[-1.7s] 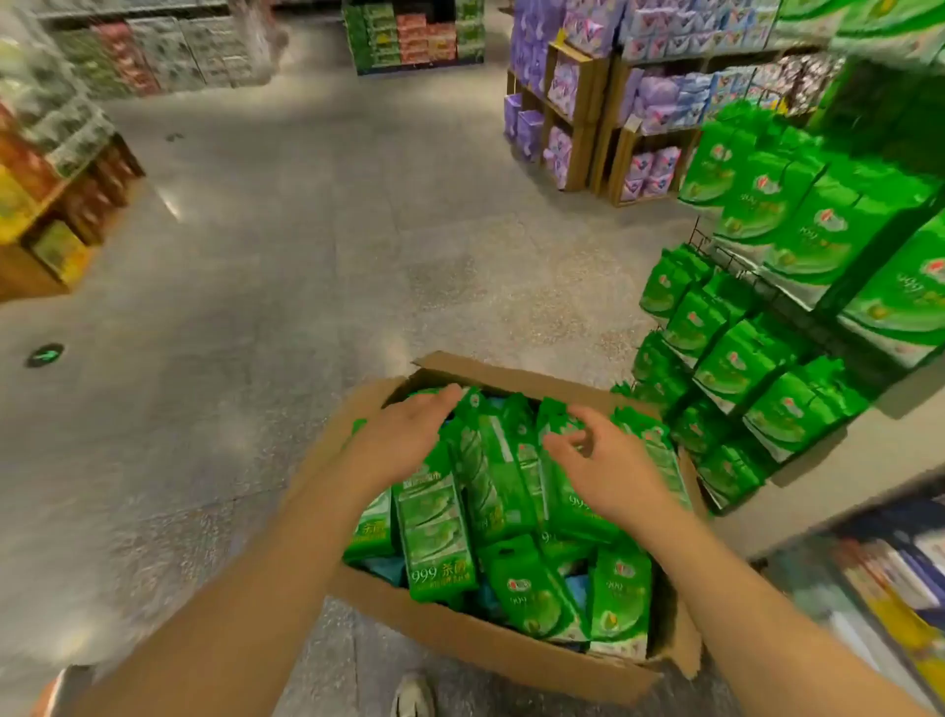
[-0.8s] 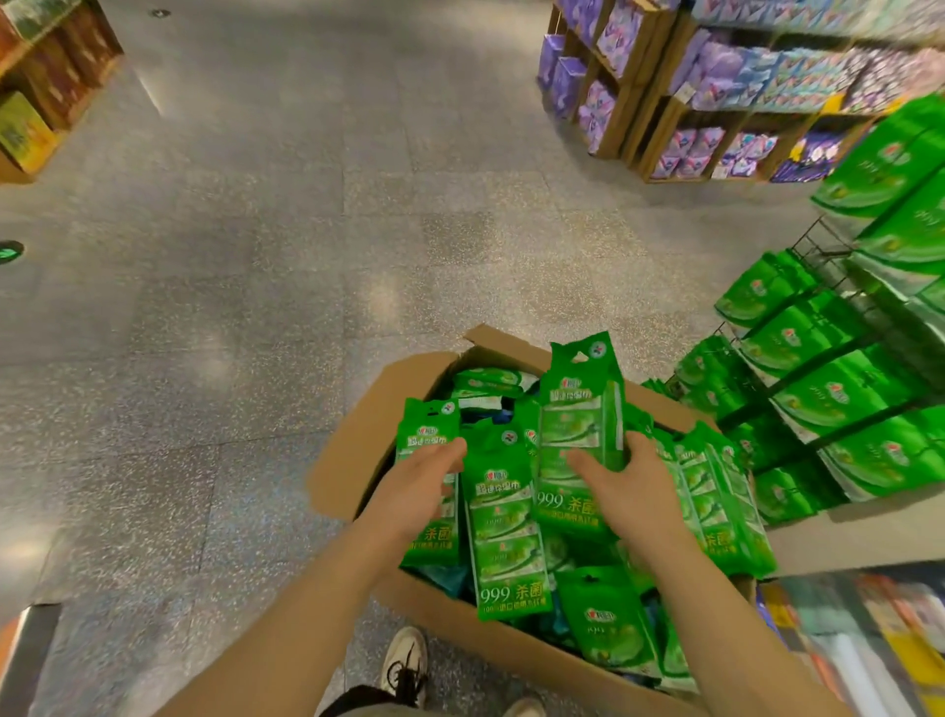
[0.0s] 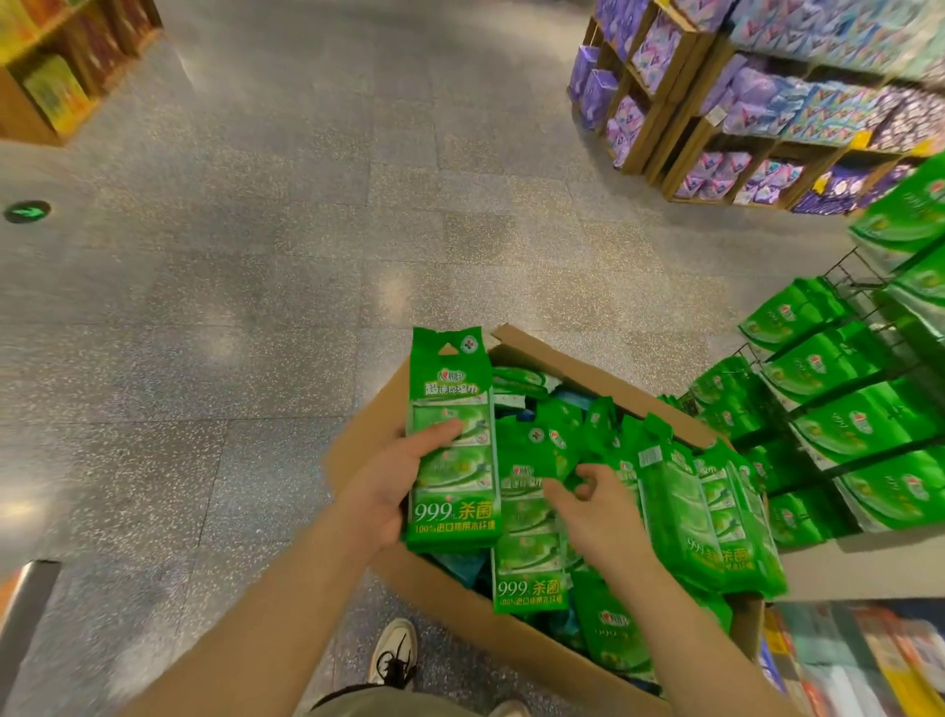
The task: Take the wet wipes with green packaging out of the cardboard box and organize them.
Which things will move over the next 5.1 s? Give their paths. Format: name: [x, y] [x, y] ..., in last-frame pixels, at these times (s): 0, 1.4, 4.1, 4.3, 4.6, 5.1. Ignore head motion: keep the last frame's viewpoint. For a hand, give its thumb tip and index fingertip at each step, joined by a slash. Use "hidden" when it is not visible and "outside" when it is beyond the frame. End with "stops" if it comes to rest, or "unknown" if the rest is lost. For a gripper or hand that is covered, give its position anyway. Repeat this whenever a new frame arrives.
green wet wipes pack: [529, 517] [428, 453] hidden hidden hidden hidden
green wet wipes pack: hidden hidden hidden [509, 497] [518, 488] [682, 511]
green wet wipes pack: [679, 510] [679, 510] [672, 493] [665, 503] [683, 478] [822, 502]
left hand: [470, 434]/[464, 424] [378, 416]/[430, 430] unknown
right hand: [542, 476]/[575, 465] [411, 427]/[423, 418] [639, 504]/[695, 511] [629, 500]/[703, 495] [649, 481]/[707, 466] [787, 531]/[897, 473]

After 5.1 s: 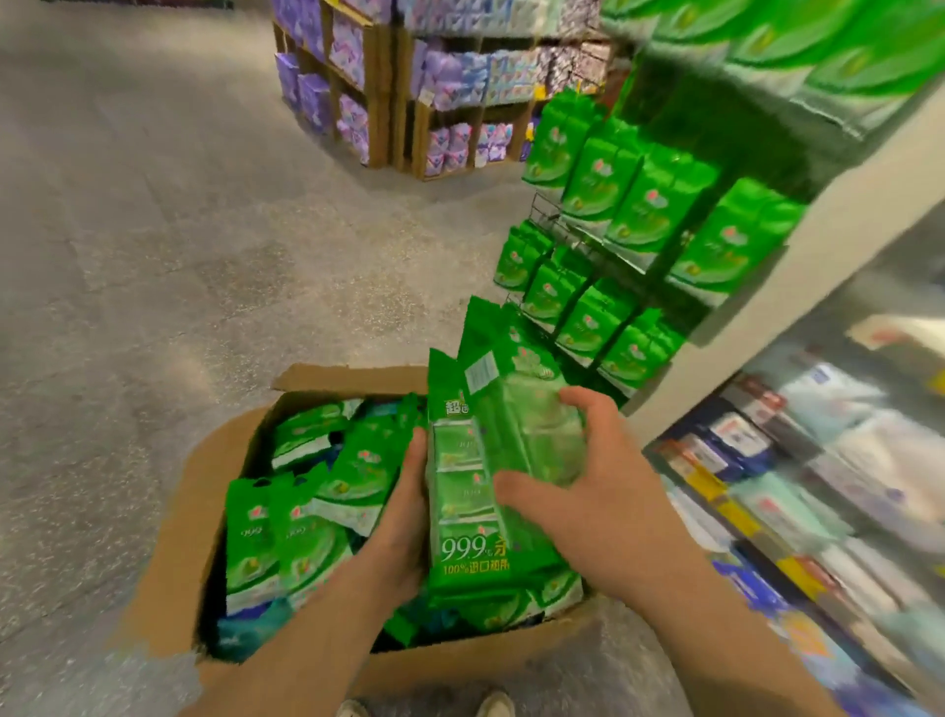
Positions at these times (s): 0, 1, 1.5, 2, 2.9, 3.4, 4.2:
green wet wipes pack: [462, 480] outside outside outside outside outside outside
green wet wipes pack: [524, 429] outside outside outside outside outside outside
left hand: [426, 430]/[490, 451] outside unknown
right hand: [497, 474]/[555, 382] outside outside outside outside outside outside

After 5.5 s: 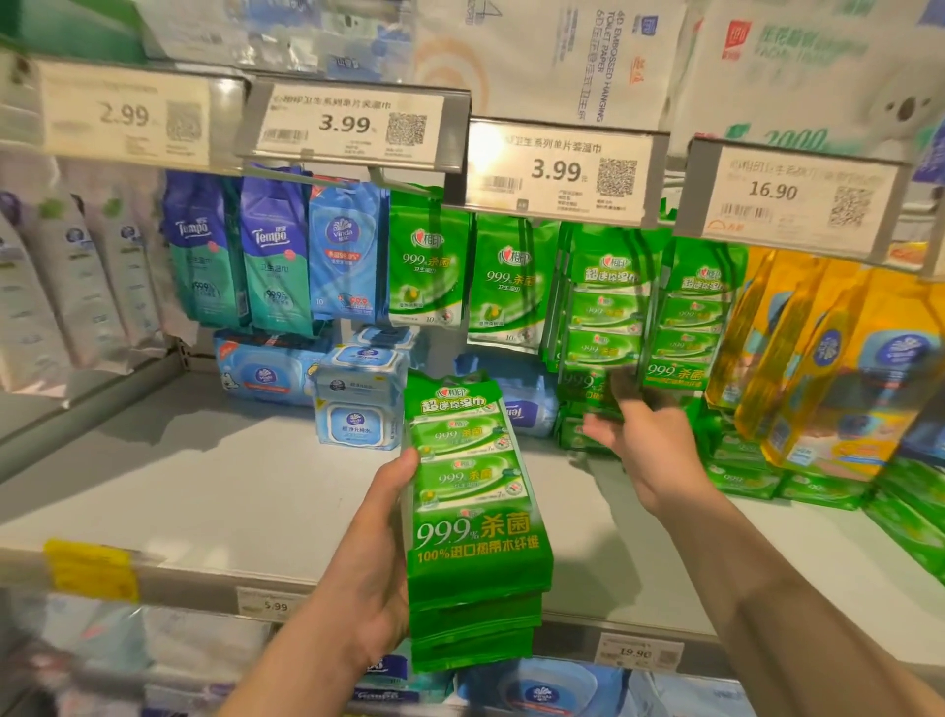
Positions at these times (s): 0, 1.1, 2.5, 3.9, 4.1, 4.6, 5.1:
green wet wipes pack: [472, 649] hidden [512, 653] [506, 642] [504, 645] [518, 642] [510, 470]
green wet wipes pack: [474, 616] [503, 556] [503, 521] [497, 513] [493, 514] [502, 515] [565, 538]
green wet wipes pack: [470, 488] [637, 529] [802, 406] [645, 339] [625, 332] stops
left hand: [421, 449]/[477, 465] [530, 472]/[570, 493] [505, 495]/[537, 518] [492, 483]/[527, 503] [486, 478]/[524, 502] [463, 459]/[512, 494] [540, 469]/[566, 495]
right hand: [615, 371]/[616, 384] [594, 527]/[576, 531] [750, 435]/[775, 380] [645, 386]/[636, 403] [632, 373]/[629, 387] [607, 448]/[602, 471] [580, 533]/[580, 566]

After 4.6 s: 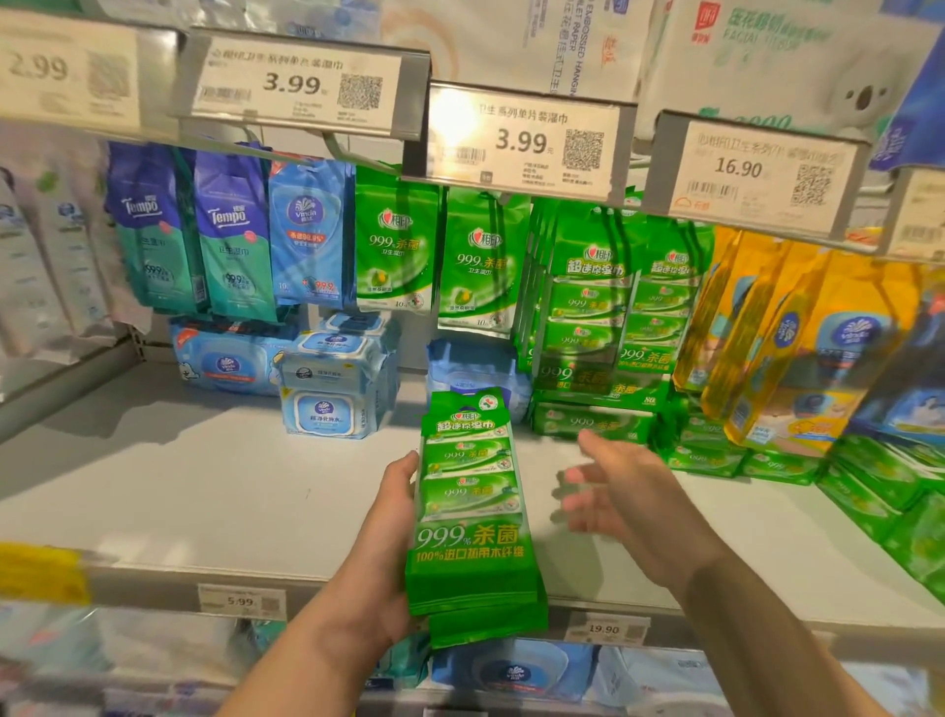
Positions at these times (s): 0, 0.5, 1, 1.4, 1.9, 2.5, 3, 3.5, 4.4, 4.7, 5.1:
green wet wipes pack: [487, 625] [480, 455] [489, 517] [485, 515] [482, 521] [469, 514] [466, 512] [456, 512] [646, 433] [687, 368] [687, 369]
green wet wipes pack: [471, 500] [535, 520] [631, 497] [700, 402] [688, 369] [633, 354] [599, 326] [592, 322] hidden hidden hidden
left hand: [431, 445]/[481, 479] [510, 453]/[536, 478] [501, 495]/[481, 454] [496, 491]/[480, 454] [493, 499]/[478, 463] [476, 492]/[464, 455] [474, 490]/[458, 451] [460, 491]/[446, 436] [613, 508]/[611, 429] [644, 449]/[621, 369] [644, 434]/[645, 356]
right hand: [576, 430]/[572, 454] [549, 516]/[550, 548] [658, 497]/[660, 495] [742, 448]/[749, 412] [714, 393]/[719, 378] [644, 415]/[629, 421] [618, 369]/[605, 394] [614, 450]/[604, 459] [710, 504]/[677, 472] [729, 444]/[694, 404] [707, 420]/[683, 398]

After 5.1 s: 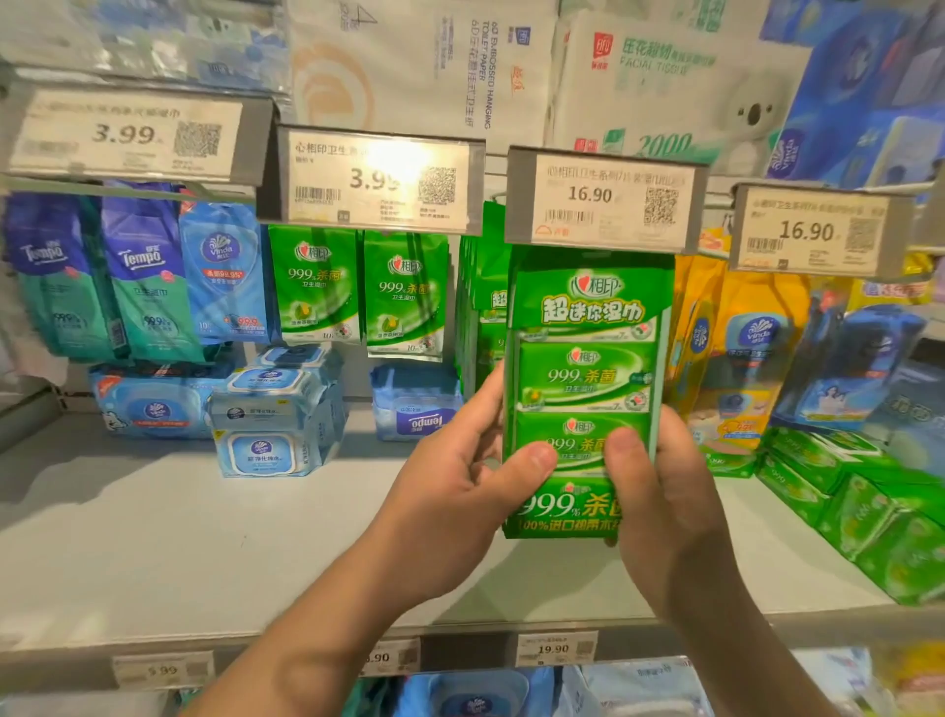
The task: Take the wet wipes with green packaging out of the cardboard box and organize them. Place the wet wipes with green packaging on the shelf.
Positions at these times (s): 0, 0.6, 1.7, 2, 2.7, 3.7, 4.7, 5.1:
green wet wipes pack: [585, 384] [549, 382] hidden hidden hidden hidden hidden hidden
left hand: [548, 453]/[550, 373] [517, 467]/[527, 443] [164, 619]/[116, 568] outside unknown
right hand: [606, 433]/[579, 414] [558, 441]/[548, 447] [273, 631]/[278, 563] outside unknown

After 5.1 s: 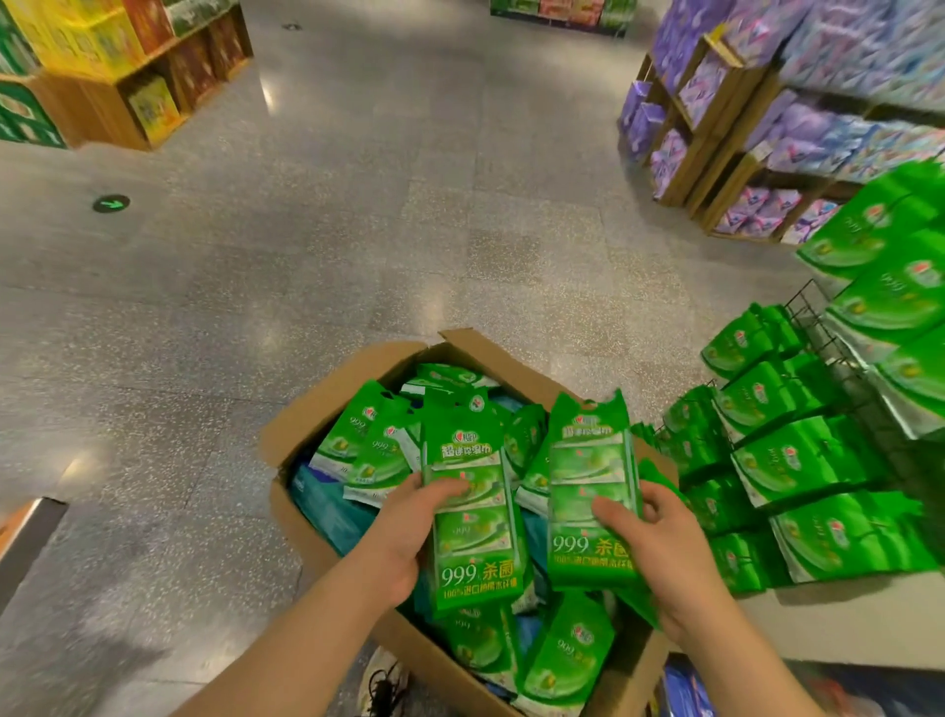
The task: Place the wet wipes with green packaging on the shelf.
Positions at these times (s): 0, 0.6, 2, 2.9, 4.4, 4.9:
green wet wipes pack: [592, 491] [496, 501] [448, 438] hidden hidden hidden
green wet wipes pack: [657, 488] [653, 537] [511, 457] [469, 475] hidden hidden
left hand: [472, 484]/[464, 474] [478, 466]/[508, 477] [467, 439]/[477, 462] [449, 441]/[484, 464] unknown
right hand: [585, 504]/[606, 488] [623, 491]/[637, 504] [474, 507]/[550, 425] [505, 436]/[502, 440] unknown

